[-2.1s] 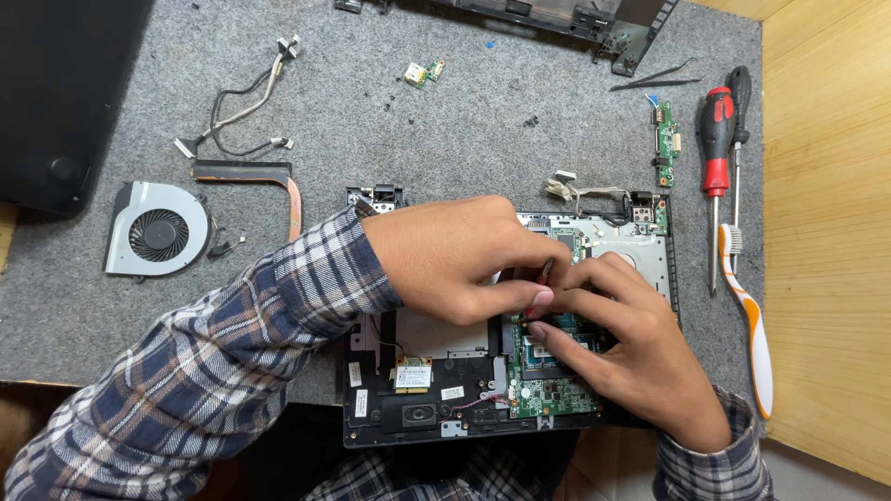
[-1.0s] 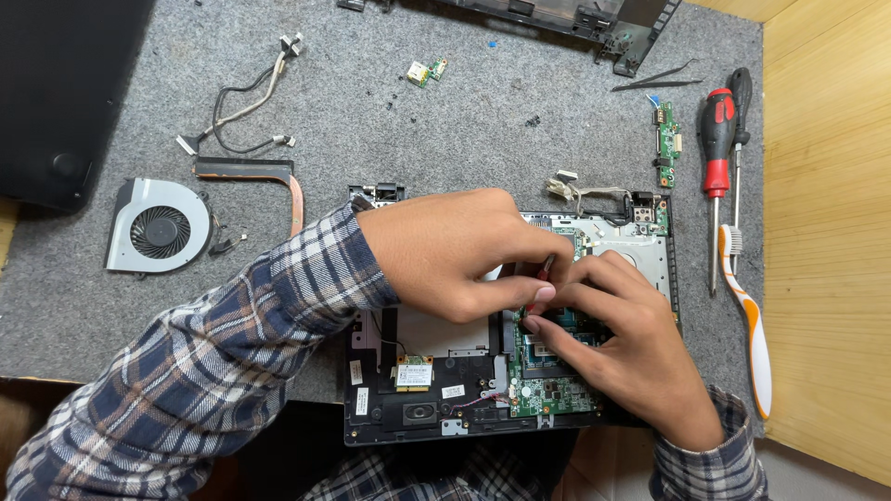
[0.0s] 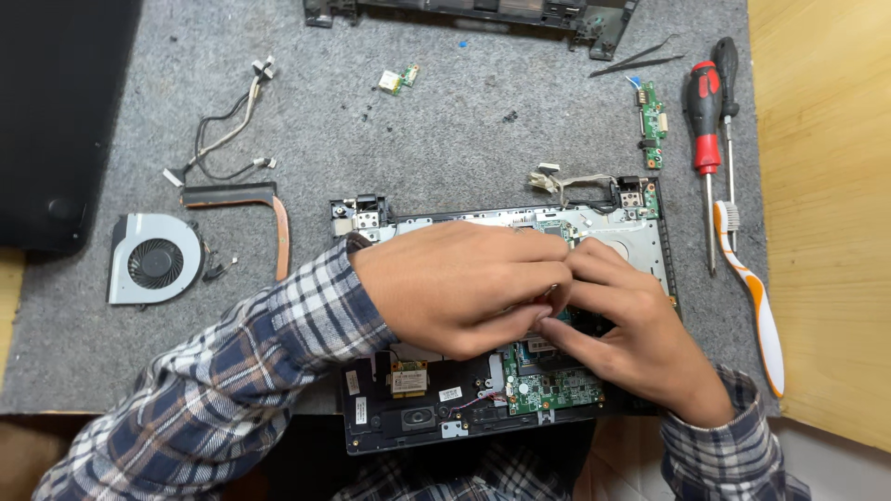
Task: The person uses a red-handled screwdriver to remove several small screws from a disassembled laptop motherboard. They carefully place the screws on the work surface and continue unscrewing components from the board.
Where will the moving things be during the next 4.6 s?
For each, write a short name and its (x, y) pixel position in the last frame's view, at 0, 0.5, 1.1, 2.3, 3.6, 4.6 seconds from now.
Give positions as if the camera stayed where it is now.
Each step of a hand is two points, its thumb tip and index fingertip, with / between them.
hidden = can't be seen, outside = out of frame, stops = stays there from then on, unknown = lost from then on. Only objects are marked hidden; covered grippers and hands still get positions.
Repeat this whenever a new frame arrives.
small red precision screwdriver: (548, 295) (555, 300) (562, 313) hidden (553, 311) (556, 299)
left hand: (541, 319)/(540, 310) (564, 328)/(544, 301) (563, 332)/(564, 325) (565, 324)/(581, 333) (538, 311)/(537, 305) (568, 320)/(530, 301)

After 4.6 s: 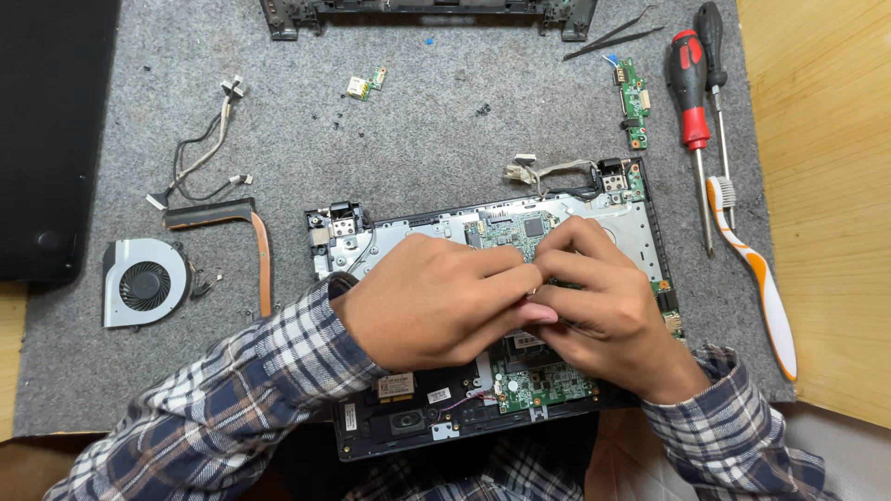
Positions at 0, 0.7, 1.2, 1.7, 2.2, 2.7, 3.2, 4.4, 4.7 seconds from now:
small red precision screwdriver: (532, 295) (529, 311) (528, 306) (415, 173) (284, 49) (426, 115) (441, 114) stops
left hand: (544, 316)/(508, 299) (542, 326)/(505, 305) (536, 314)/(506, 303) (434, 160)/(403, 202) (283, 43)/(283, 70) (429, 121)/(430, 116) (442, 122)/(445, 113) (440, 120)/(444, 112) (439, 121)/(439, 118)
right hand: (512, 304)/(535, 305) (513, 317)/(552, 324) (511, 309)/(554, 323) (556, 249)/(546, 258) (548, 192)/(561, 196) (577, 146)/(574, 166) (569, 153)/(575, 178) (565, 161)/(570, 179) (567, 164)/(569, 179)

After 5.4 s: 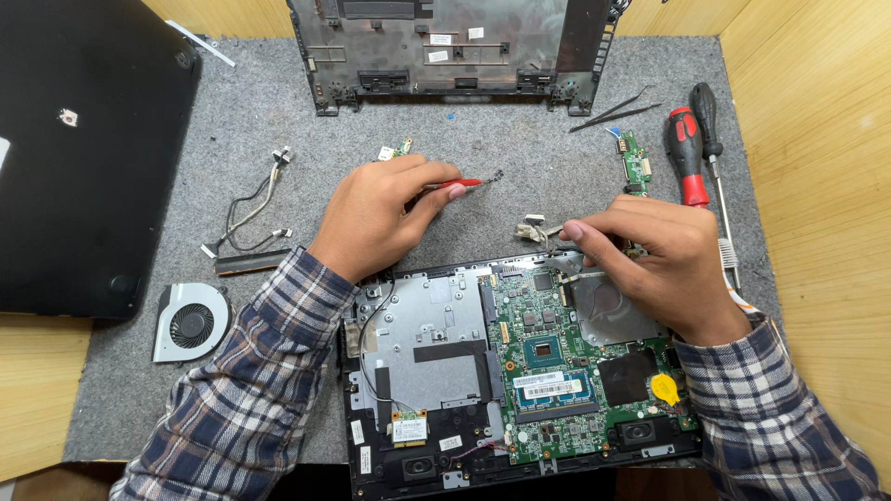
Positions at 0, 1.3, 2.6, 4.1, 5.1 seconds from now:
small red precision screwdriver: (461, 184) (456, 183) (477, 240) (491, 264) (499, 279)
left hand: (456, 189)/(461, 183) (454, 188)/(455, 184) (477, 244)/(478, 244) (496, 271)/(497, 267) (509, 281)/(494, 281)
right hand: (568, 226)/(576, 244) (570, 228)/(579, 245) (554, 240)/(555, 234) (531, 284)/(528, 271) (527, 285)/(536, 282)

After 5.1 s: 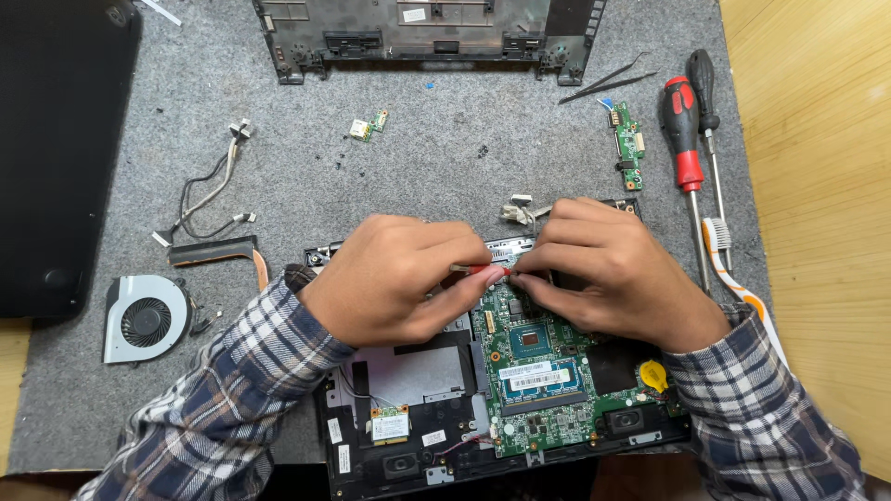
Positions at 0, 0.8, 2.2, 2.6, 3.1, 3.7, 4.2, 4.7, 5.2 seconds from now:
small red precision screwdriver: (483, 270) (469, 253) (561, 226) (546, 216) (534, 232) (539, 259) (621, 345) hidden hidden
left hand: (494, 273)/(477, 272) (509, 268)/(512, 259) (574, 251)/(575, 222) (557, 219)/(554, 218) (533, 230)/(523, 209) (541, 245)/(539, 234) (635, 315)/(683, 311) (543, 448)/(560, 438) outside/(500, 500)
right hand: (512, 274)/(523, 271) (511, 269)/(520, 265) (544, 268)/(554, 256) (538, 258)/(555, 255) (532, 263)/(550, 259) (527, 280)/(538, 271) (589, 341)/(595, 344) (515, 431)/(531, 430) (499, 454)/(510, 447)

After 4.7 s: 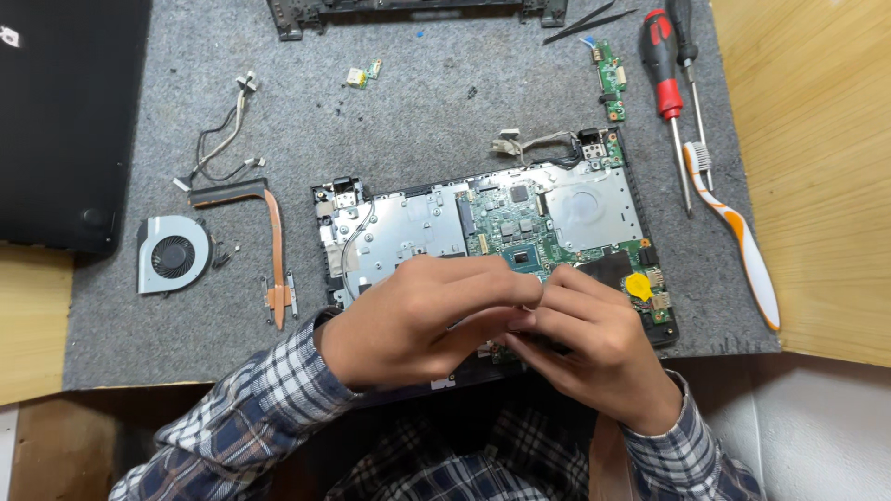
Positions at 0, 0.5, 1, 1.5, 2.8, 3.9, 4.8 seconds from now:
small red precision screwdriver: hidden hidden hidden hidden (489, 354) (469, 354) (489, 360)
left hand: (517, 316)/(533, 310) (486, 370)/(482, 366) (496, 372)/(492, 364) (479, 362)/(473, 355) (468, 355)/(461, 335) (445, 360)/(431, 348) (476, 372)/(461, 359)
right hand: (501, 331)/(516, 329) (488, 353)/(498, 348) (492, 350)/(501, 347) (483, 350)/(497, 345) (538, 351)/(540, 340) (549, 339)/(535, 334) (566, 339)/(546, 340)

